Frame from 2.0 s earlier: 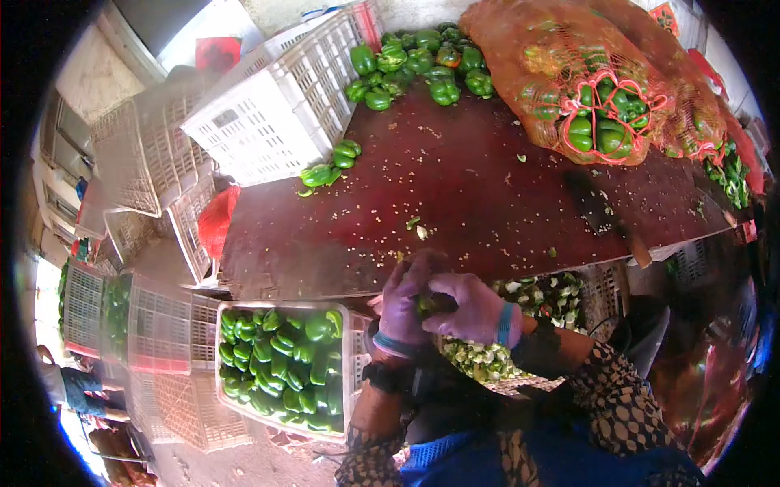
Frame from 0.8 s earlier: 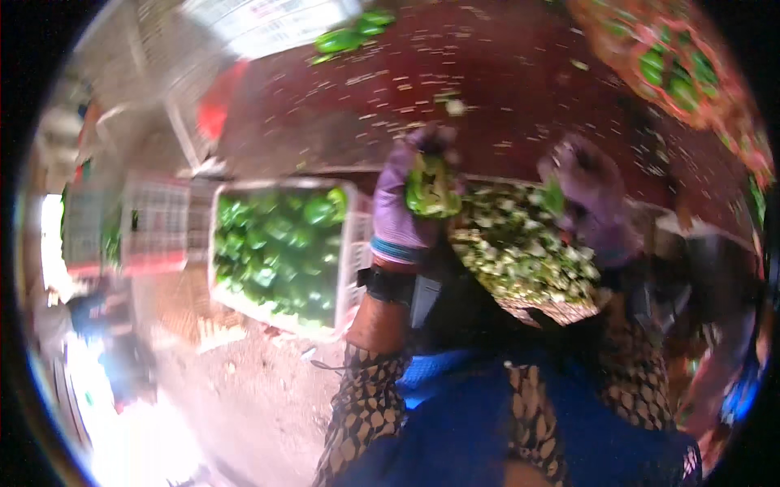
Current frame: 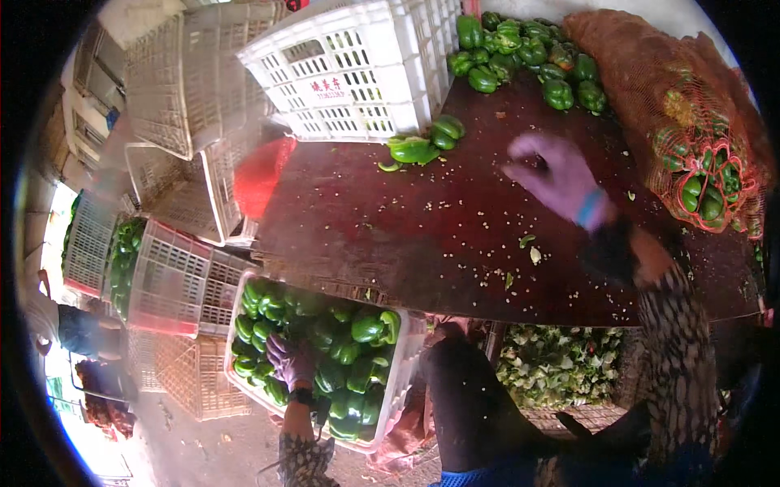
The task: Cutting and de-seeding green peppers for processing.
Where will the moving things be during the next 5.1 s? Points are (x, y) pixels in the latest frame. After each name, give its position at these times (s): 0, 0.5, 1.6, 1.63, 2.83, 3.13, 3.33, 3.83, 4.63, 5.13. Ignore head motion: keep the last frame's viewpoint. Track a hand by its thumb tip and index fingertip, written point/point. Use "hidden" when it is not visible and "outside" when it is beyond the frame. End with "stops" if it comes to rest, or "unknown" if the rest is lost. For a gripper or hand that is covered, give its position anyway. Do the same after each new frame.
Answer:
green pepper half: (447, 130) (441, 156) (554, 364) (556, 365) (513, 347) (317, 383) hidden hidden hidden hidden
green pepper half: (412, 150) (412, 150) (412, 150) (412, 150) (412, 150) (412, 150) (412, 150) (412, 150) (489, 257) (565, 373)
left hand: (304, 343)/(270, 335) (295, 355)/(266, 344) (493, 340)/(548, 294) (499, 343)/(553, 296) (441, 336)/(475, 310) (283, 382)/(297, 364) (242, 357)/(236, 344) (273, 348)/(250, 347) (280, 334)/(280, 314) (531, 381)/(543, 313)
right hand: (512, 170)/(517, 154) (438, 172)/(437, 149) (584, 368)/(588, 334) (582, 371)/(586, 340) (606, 328)/(618, 322) (597, 356)/(598, 345) (593, 356)/(592, 347) (423, 189)/(422, 168) (506, 280)/(511, 260) (585, 384)/(597, 357)

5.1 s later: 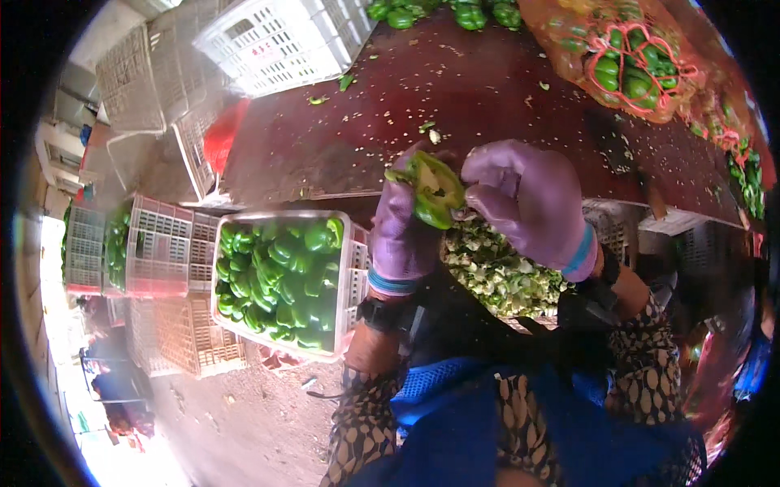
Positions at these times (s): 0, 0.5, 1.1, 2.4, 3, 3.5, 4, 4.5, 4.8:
green pepper half: (434, 189) (477, 187) (487, 190) (234, 288) hidden hidden hidden hidden hidden
left hand: (395, 192)/(427, 155) (501, 217)/(455, 151) (512, 226)/(472, 158) (252, 285)/(222, 286) (271, 292)/(247, 289) (247, 273)/(226, 269) (341, 134)/(334, 111) (357, 125)/(343, 99) (361, 127)/(341, 102)
right hand: (474, 211)/(473, 177) (469, 221)/(487, 196) (477, 214)/(491, 201) (513, 231)/(506, 219) (374, 136)/(366, 111) (502, 237)/(479, 199) (495, 164)/(486, 137) (453, 8)/(473, 1) (452, 10)/outside

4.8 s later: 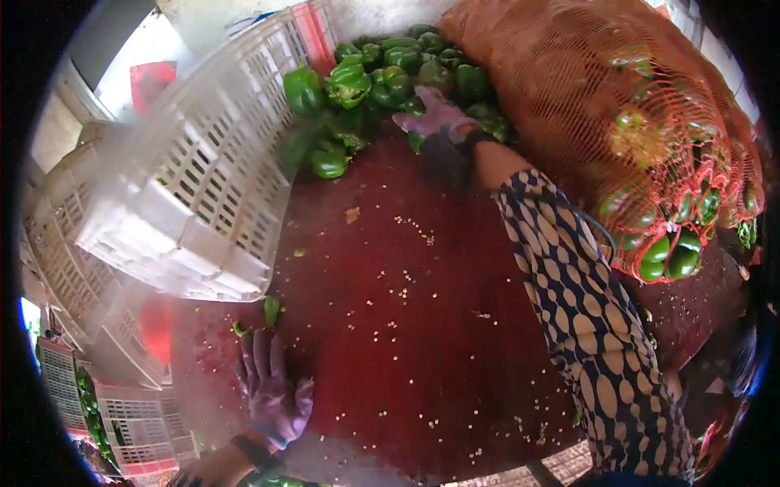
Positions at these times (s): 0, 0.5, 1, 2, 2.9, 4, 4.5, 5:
green pepper with long stem: (417, 141) (428, 165) (448, 281) (478, 355) stops
dark green pepper: hidden hidden (434, 158) (433, 300) (439, 320) stops
large green pepper: hidden hidden hidden (396, 149) (350, 232) (389, 267) stops
green pepper: (329, 161) (329, 161) (329, 161) (329, 161) (300, 214) (303, 214) (303, 214) (300, 266)
green pepper: hidden hidden hidden hidden (309, 167) (309, 167) (309, 167) (328, 223)
green pepper: hidden hidden hidden hidden (316, 128) (316, 128) (316, 128) (285, 212)
green pepper: hidden hidden hidden (303, 89) (303, 89) (303, 107) (303, 134) (297, 173)
right hand: (396, 124)/(416, 96) (411, 137)/(407, 111) (397, 98)/(405, 59) (358, 230)/(370, 203) (331, 234)/(320, 213) (303, 96)/(314, 82) (315, 142)/(328, 124) (303, 192)/(297, 167)

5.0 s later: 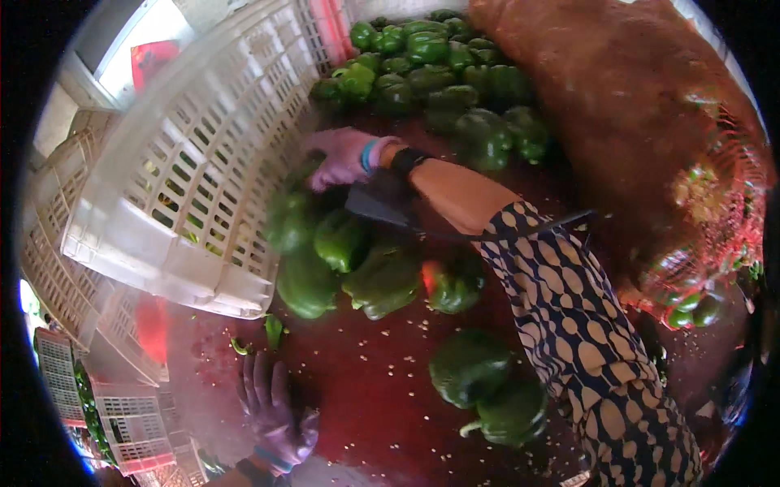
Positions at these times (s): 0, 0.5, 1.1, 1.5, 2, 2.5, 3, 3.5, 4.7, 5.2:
cleaver with wooden handle: hidden hidden hidden hidden hidden hidden hidden hidden (666, 425) (612, 465)
green pepper with long stem: (509, 412) (509, 412) (509, 412) (509, 412) (509, 412) (509, 412) (509, 412) (509, 412) (570, 441) (565, 448)
green pepper: (307, 282) (294, 347) stops
green pepper: (341, 239) (333, 318) stops
green pepper: (290, 222) (285, 282) (285, 282) (285, 282) (285, 282) (285, 282) (285, 282) (285, 282) hidden hidden
green pepper: (305, 174) (329, 240) (329, 240) (329, 240) (329, 240) (329, 240) (329, 240) (329, 240) hidden hidden
light green pepper: hidden hidden (407, 193) (397, 219) (397, 219) (406, 348) (413, 383) stops
dark green pepper: (483, 139) (483, 139) (456, 173) (448, 174) (448, 174) (400, 276) (404, 292) (404, 292) hidden hidden
green pepper: hidden hidden (404, 129) (418, 131) (402, 153) (381, 216) (392, 223) stops
green pepper: hidden hidden hidden hidden hidden (484, 240) (484, 311) stops
green pepper: hidden hidden hidden hidden hidden (520, 135) (528, 197) (531, 276) (577, 274) (577, 274)
left hand: (315, 413)/(276, 369) (320, 416)/(277, 363) (318, 413)/(277, 363) (317, 410)/(280, 361) (323, 409)/(283, 358) (315, 411)/(275, 363) (313, 410)/(275, 363) (304, 386)/(276, 350) (572, 443)/(558, 406) (555, 422)/(535, 404)
right hand: (311, 194)/(304, 163) (448, 72)/(475, 64) (409, 130)/(439, 126) (410, 76)/(437, 77) (368, 100)/(380, 98) (346, 190)/(354, 176) (433, 193)/(452, 181) (503, 266)/(500, 248) (664, 450)/(664, 426) (613, 479)/(626, 462)

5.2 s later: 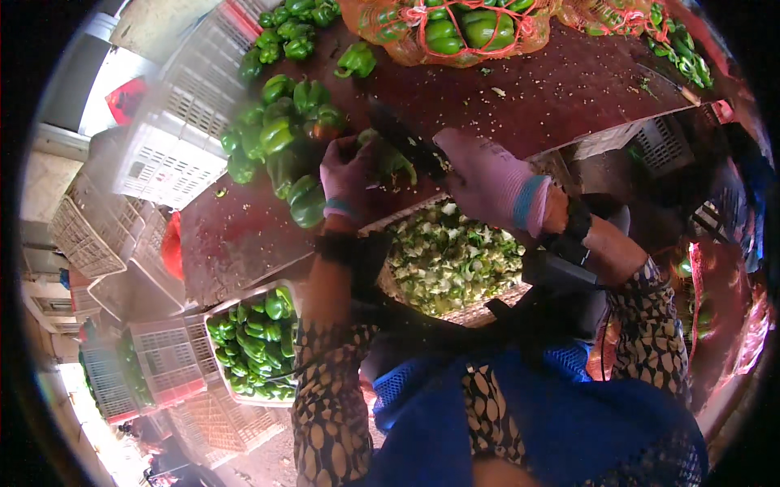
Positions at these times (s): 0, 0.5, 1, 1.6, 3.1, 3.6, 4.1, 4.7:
cleaver with wooden handle: (417, 146) (382, 135) (431, 129) (429, 167) (382, 153) (432, 118) (484, 90) (396, 137)
green pepper with long stem: (388, 158) (388, 157) (379, 155) (456, 84) stops
dark green pepper: (307, 201) (307, 201) (307, 201) (319, 199) (382, 170) (401, 157) (422, 108) (422, 108)
red and green pepper: (324, 123) (324, 123) (324, 123) (324, 123) (324, 123) (324, 123) (327, 121) (379, 158)
left hand: (373, 143)/(364, 142) (380, 147)/(366, 142) (378, 147)/(360, 147) (319, 190)/(301, 179) (368, 151)/(367, 156) (397, 144)/(393, 145) (328, 127)/(314, 112) (380, 163)/(365, 152)
right hand: (457, 180)/(452, 154) (424, 174)/(421, 151) (448, 156)/(437, 139) (452, 183)/(438, 164) (409, 179)/(412, 165) (454, 147)/(449, 137) (504, 129)/(493, 110) (440, 175)/(437, 157)

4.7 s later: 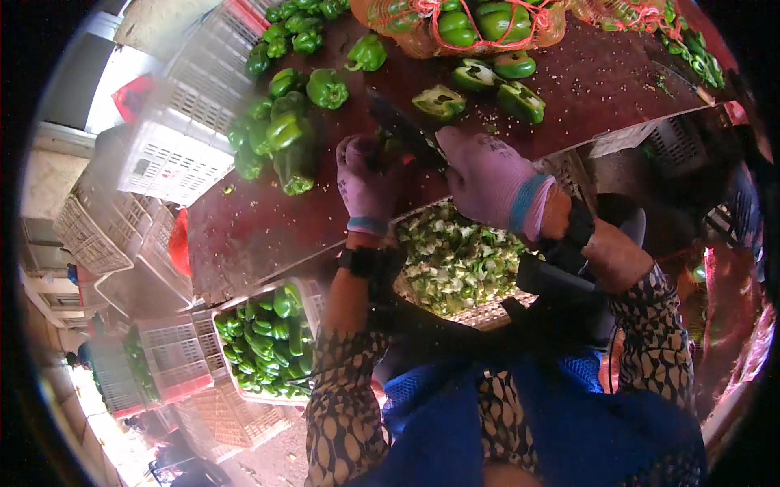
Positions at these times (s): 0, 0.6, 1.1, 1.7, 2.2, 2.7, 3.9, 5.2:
cleaver with wooden handle: (408, 131) (381, 128) (382, 125) (416, 107) (366, 165) (323, 192) (323, 192) hidden
red and green pepper: (390, 153) (386, 156) (377, 156) (316, 190) (294, 225) (319, 239) (84, 175) hidden
red and green pepper half: hidden hidden hidden hidden (389, 148) (389, 148) (389, 148) (369, 195)
left hand: (391, 159)/(375, 148) (393, 158)/(388, 153) (401, 157)/(389, 151) (307, 204)/(308, 181) (297, 241)/(289, 202) (330, 245)/(316, 209) (119, 163)/(123, 149) (311, 182)/(378, 145)
right hand: (455, 172)/(451, 153) (419, 165)/(416, 146) (404, 152)/(408, 146) (420, 124)/(421, 118) (380, 170)/(380, 151) (354, 229)/(342, 207) (435, 234)/(425, 213) (378, 224)/(362, 170)

